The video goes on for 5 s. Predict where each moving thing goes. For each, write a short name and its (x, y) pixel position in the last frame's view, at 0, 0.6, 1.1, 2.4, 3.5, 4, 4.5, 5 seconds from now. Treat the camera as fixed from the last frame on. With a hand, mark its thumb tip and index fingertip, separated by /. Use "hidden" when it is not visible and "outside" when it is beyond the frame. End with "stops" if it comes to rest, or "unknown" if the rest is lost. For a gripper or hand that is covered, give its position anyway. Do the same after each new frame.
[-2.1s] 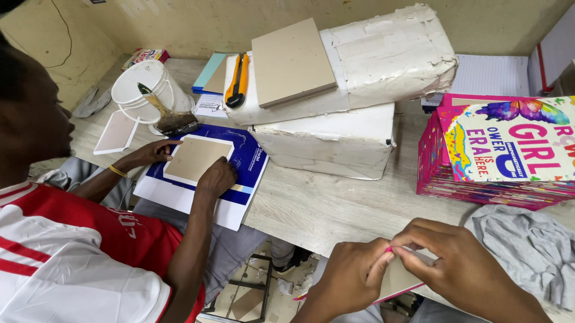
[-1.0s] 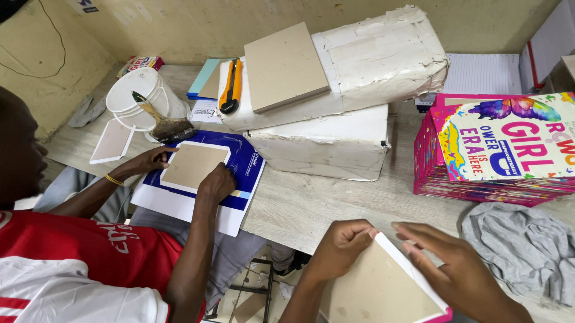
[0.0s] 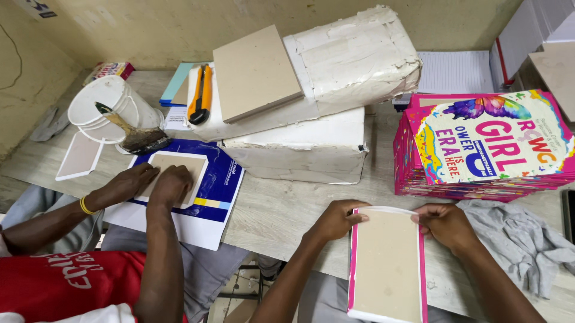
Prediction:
cardboard panel with pink cover paper: (387, 265) (384, 265) (386, 266) (360, 274) (359, 271) (403, 285) (410, 293) (408, 288)
grey cloth rag: (517, 240) (517, 240) (517, 240) (408, 206) (524, 249) stops
left hand: (368, 222)/(372, 212) (394, 241)/(392, 211) (393, 238)/(388, 215) (372, 259)/(381, 246) (380, 252)/(369, 225) (375, 219)/(356, 249) (370, 243)/(381, 248) (371, 245)/(353, 271)
right hand: (414, 220)/(412, 223) (407, 233)/(415, 216) (399, 239)/(407, 221) (371, 219)/(364, 219) (399, 251)/(411, 261) (423, 254)/(426, 264) (457, 249)/(439, 252) (473, 237)/(443, 240)

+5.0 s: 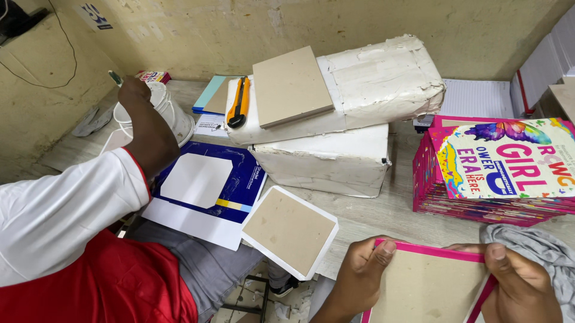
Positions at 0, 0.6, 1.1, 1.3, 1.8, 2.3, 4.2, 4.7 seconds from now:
cardboard panel with pink cover paper: (426, 292) (393, 275) outside outside (405, 319) outside hidden hidden
left hand: (394, 245)/(374, 270) (309, 236)/(297, 211) (424, 313)/outside (422, 313)/(409, 321) (404, 309)/(406, 310) (401, 307)/(401, 318) unknown
right hand: (491, 250)/(461, 252) (460, 295)/(448, 282) (419, 322)/(430, 314) (426, 320)/(421, 313) (420, 309)/(421, 306) (412, 301)/(418, 305) unknown

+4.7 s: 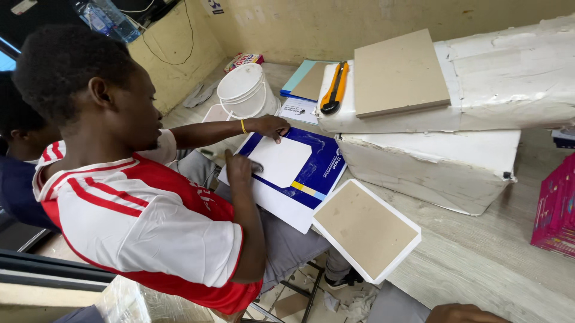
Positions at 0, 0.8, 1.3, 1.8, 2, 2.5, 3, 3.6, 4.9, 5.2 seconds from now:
cardboard panel with pink cover paper: hidden outside outside outside outside (525, 300) (522, 289) (489, 281) (493, 279) (479, 294)

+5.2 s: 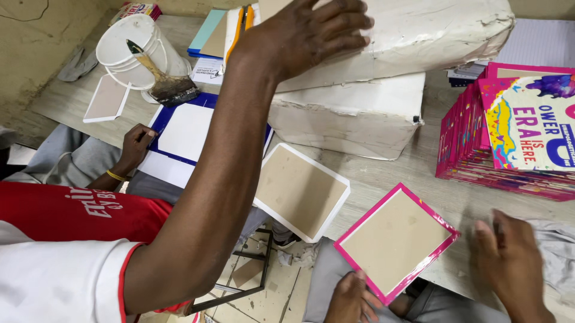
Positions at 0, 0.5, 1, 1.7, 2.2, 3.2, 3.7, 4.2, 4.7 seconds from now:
cardboard panel with pink cover paper: (397, 243) (393, 233) (411, 236) (445, 247) (541, 195) (573, 117) stops
cardboard panel with white-backed pink cover paper: (300, 191) (300, 191) (300, 191) (300, 191) (296, 195) (375, 240) (411, 261) (416, 233) (416, 239)
left hand: (359, 274)/(374, 285) (369, 281)/(375, 271) (351, 252)/(362, 251) (377, 244)/(363, 204) (214, 197)/(223, 193) (325, 255)/(339, 243) (383, 229)/(386, 212) (393, 192)/(397, 186) (421, 206)/(432, 197)
right hand: (482, 233)/(498, 218) (458, 237)/(451, 257) (480, 250)/(461, 244) (470, 260)/(477, 237) (548, 241)/(550, 225) (449, 245)/(444, 226) (459, 263)/(457, 253) (462, 238)/(476, 227) (462, 245)/(471, 227)

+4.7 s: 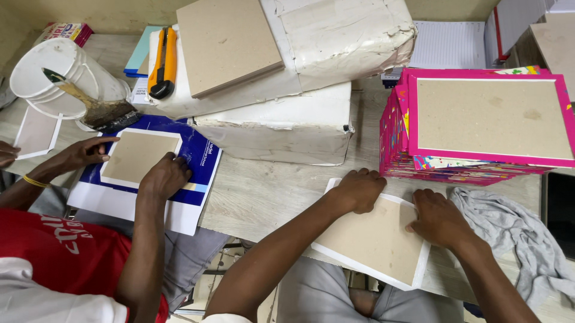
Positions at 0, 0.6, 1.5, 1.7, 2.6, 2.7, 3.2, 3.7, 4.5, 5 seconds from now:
cardboard panel with white-backed pink cover paper: (373, 233) (358, 240) (357, 236) (360, 237) (359, 238) (359, 241) (358, 242) (355, 245) (355, 246) (365, 257)
grey cloth rag: (512, 233) (519, 233) (451, 204) (458, 213) (451, 208) (438, 201) (410, 192) (423, 203) (499, 222) (499, 222)
left hand: (370, 203)/(381, 193) (377, 239)/(384, 218) (370, 234)/(368, 206) (373, 235)/(374, 214) (373, 237)/(358, 204) (372, 235)/(356, 205) (356, 227)/(347, 214) (358, 229)/(348, 202) (306, 256)/(301, 257) (326, 276)/(337, 263)
right hand: (411, 234)/(418, 216) (456, 226)/(469, 204) (421, 246)/(420, 252) (399, 227)/(395, 232) (412, 246)/(393, 232) (403, 236)/(376, 224) (392, 231)/(367, 222) (391, 239)/(376, 239) (401, 244)/(397, 228) (367, 252)/(364, 228)

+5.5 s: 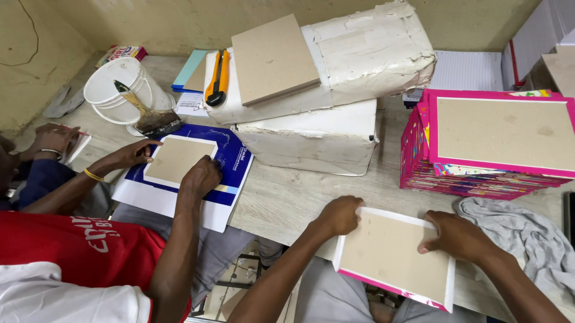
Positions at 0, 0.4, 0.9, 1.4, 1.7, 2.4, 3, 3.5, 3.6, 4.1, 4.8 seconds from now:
cardboard panel with white-backed pink cover paper: (395, 257) (399, 248) (384, 253) stops
grey cloth rag: (521, 238) (521, 238) (520, 225) (479, 218) (477, 220) (468, 213) (478, 227) (474, 215) (475, 217) (435, 199) (437, 203)
left hand: (359, 222)/(363, 218) (386, 229)/(370, 197) (402, 250)/(411, 243) (385, 255)/(403, 248) (381, 254)/(399, 246) (380, 254)/(392, 253) (400, 252)/(405, 226) (407, 254)/(393, 227) (406, 259)/(394, 228) (378, 242)/(381, 234) (369, 239)/(378, 237)
right hand: (424, 256)/(426, 234) (425, 252)/(437, 235) (468, 239)/(458, 226) (432, 267)/(427, 271) (435, 278)/(430, 282) (424, 254)/(427, 257) (442, 291)/(440, 299) (406, 240)/(394, 234) (409, 257)/(407, 256) (382, 208)/(374, 209) (393, 224)/(390, 227)

